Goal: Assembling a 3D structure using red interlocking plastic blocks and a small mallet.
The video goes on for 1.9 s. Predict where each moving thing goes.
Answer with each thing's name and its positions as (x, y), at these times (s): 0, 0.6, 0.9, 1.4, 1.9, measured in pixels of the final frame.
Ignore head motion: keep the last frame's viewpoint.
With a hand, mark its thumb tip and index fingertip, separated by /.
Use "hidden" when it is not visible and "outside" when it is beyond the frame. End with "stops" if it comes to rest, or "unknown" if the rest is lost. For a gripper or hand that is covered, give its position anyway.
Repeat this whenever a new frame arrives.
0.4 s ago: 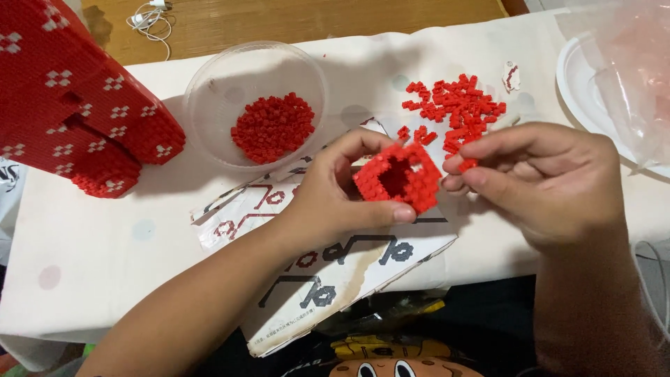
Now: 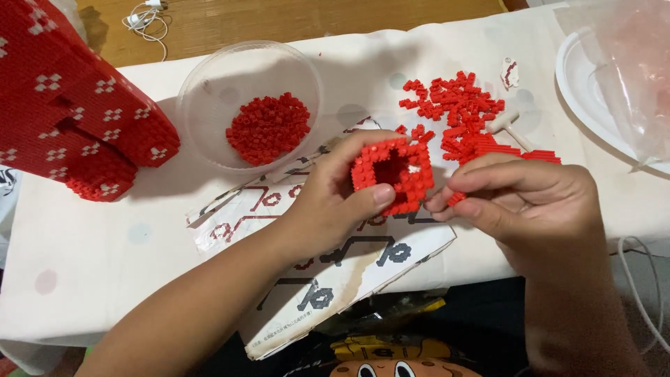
small red plastic block: (455, 198) (437, 204) (441, 201) (439, 198) (436, 198)
left hand: (389, 193)/(400, 140) (409, 226)/(399, 139) (412, 226)/(397, 141) (414, 229)/(403, 135) (416, 231)/(406, 133)

